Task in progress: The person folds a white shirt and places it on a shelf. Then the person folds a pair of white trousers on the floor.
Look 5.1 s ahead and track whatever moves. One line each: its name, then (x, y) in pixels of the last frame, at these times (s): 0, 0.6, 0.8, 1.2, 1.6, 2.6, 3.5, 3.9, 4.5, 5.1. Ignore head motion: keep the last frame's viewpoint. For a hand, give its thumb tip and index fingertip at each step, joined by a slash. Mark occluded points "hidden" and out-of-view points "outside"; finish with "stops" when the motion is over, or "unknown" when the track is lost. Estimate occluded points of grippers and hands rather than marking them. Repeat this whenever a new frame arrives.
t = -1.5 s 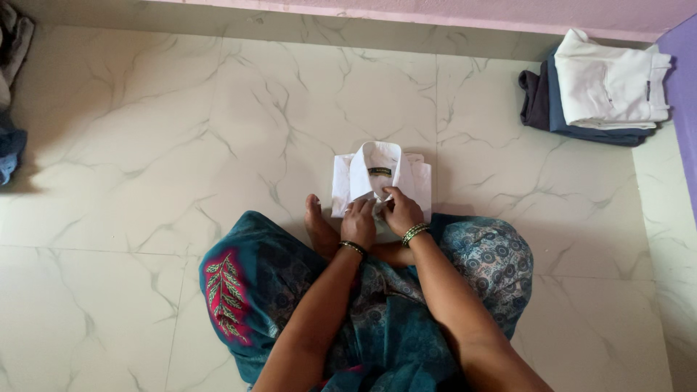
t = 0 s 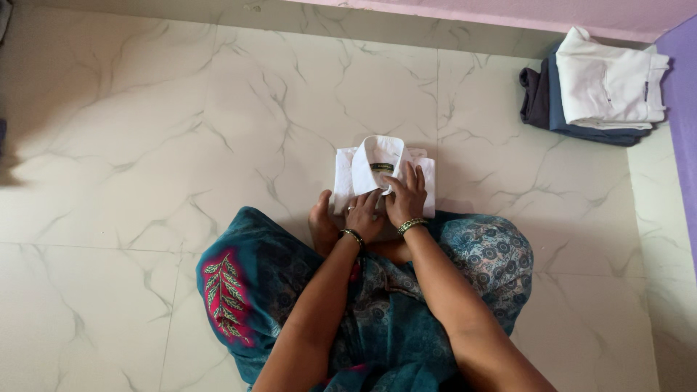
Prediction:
left hand: (381, 217)/(381, 190) (379, 221)/(379, 194) (380, 219)/(377, 194) (380, 218)/(379, 194) (377, 226)/(379, 200) (378, 227)/(380, 207) (381, 228)/(383, 203) (378, 227)/(382, 203) (375, 185)/(373, 178) (373, 181)/(370, 173)
right hand: (389, 194)/(385, 177) (386, 193)/(387, 185) (384, 193)/(386, 184) (384, 190)/(386, 184) (385, 185)/(390, 172) (389, 210)/(382, 186) (389, 210)/(388, 186) (387, 211)/(389, 184) (375, 224)/(384, 187) (371, 232)/(380, 193)

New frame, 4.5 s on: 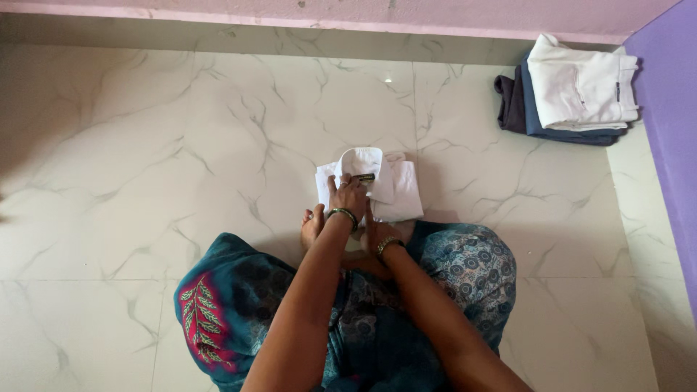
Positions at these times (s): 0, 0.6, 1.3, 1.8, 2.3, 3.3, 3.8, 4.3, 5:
white collared shirt: (369, 189) (370, 190) (372, 191) (369, 192) (366, 194) stops
left hand: (363, 197)/(361, 191) (361, 193)/(358, 186) (345, 208)/(346, 200) (355, 235)/(368, 210) (323, 203)/(309, 184) (328, 214)/(330, 206) (357, 243)/(367, 222) stops
right hand: (366, 237)/(372, 199) (362, 245)/(369, 205) (364, 240)/(374, 202) (401, 224)/(399, 201) (408, 206)/(425, 182) (405, 200)/(403, 190) (398, 212)/(396, 183) (385, 205)/(379, 183) (361, 204)/(366, 192)

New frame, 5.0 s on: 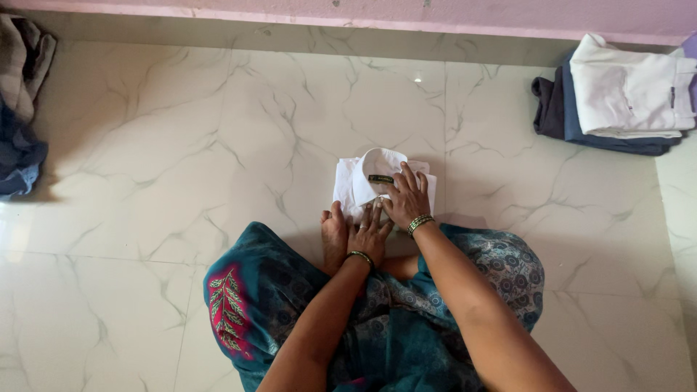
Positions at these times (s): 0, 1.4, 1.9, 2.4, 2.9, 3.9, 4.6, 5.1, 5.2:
right hand: (384, 201)/(390, 190) (382, 197)/(382, 192) (381, 194)/(377, 187) (418, 184)/(418, 174) (408, 192)/(417, 186) (402, 187)/(393, 178) (405, 180)/(407, 166) (395, 206)/(394, 191) (389, 201)/(391, 188)

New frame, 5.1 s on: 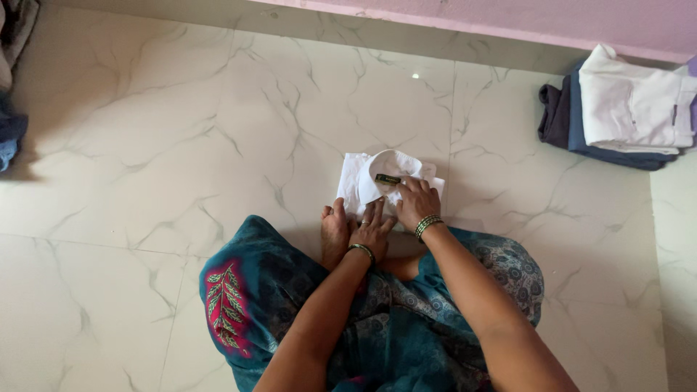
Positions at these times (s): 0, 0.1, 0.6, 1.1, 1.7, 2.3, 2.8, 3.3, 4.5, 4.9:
left hand: (383, 238)/(396, 219) (383, 238)/(395, 218) (382, 238)/(394, 217) (384, 236)/(395, 217) (385, 239)/(397, 219) (387, 242)/(396, 219) (391, 236)/(397, 219) (389, 231)/(397, 218) (388, 223)/(391, 207) (387, 225)/(384, 192)
right hand: (399, 202)/(399, 186) (392, 197)/(396, 183) (367, 166)/(370, 162) (373, 165)/(376, 156) (386, 194)/(382, 184) (398, 206)/(384, 195) (405, 201)/(395, 194) (399, 211)/(388, 199) (398, 215)/(395, 194) (402, 220)/(395, 191)

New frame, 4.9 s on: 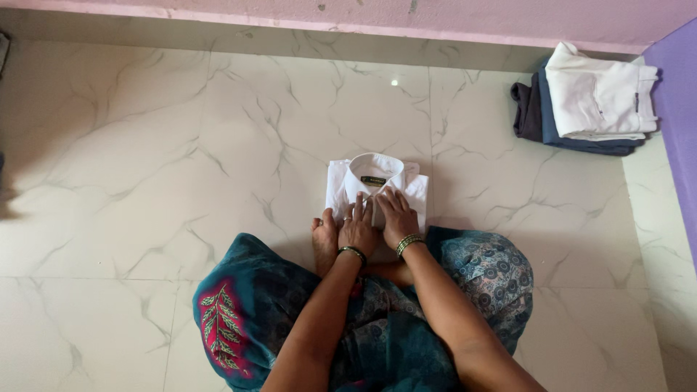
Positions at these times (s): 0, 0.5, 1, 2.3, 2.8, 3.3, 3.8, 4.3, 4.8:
left hand: (375, 230)/(370, 198) (381, 236)/(376, 204) (364, 209)/(366, 204) (364, 213)/(364, 197) (351, 195)/(359, 183) (352, 199)/(348, 190) (358, 186)/(350, 168) (358, 176)/(352, 166) (370, 172)/(361, 169)
right hand: (389, 224)/(380, 196) (390, 209)/(381, 196) (387, 203)/(387, 183) (374, 204)/(384, 180) (363, 212)/(386, 185) stops

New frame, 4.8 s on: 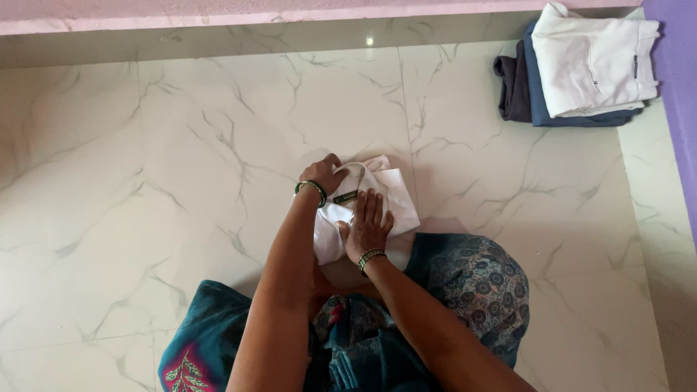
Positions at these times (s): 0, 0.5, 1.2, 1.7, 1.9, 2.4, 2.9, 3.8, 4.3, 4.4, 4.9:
left hand: (346, 173)/(336, 168) (361, 170)/(364, 164) (335, 166)/(321, 176) (308, 192)/(302, 190) (290, 177)/(285, 178) (304, 194)/(296, 195) (313, 206)/(324, 195) (325, 187)/(316, 174) (324, 191)/(324, 186) (333, 205)/(332, 197) (358, 223)/(341, 196)
right hand: (340, 224)/(364, 192) (339, 224)/(363, 192) (339, 224)/(363, 192) (340, 223)/(363, 193) (341, 224)/(364, 193) (339, 222)/(364, 192) (340, 222)/(364, 190) (338, 222)/(363, 192) (341, 222)/(363, 192) (346, 220)/(362, 190) (363, 207)/(361, 191)

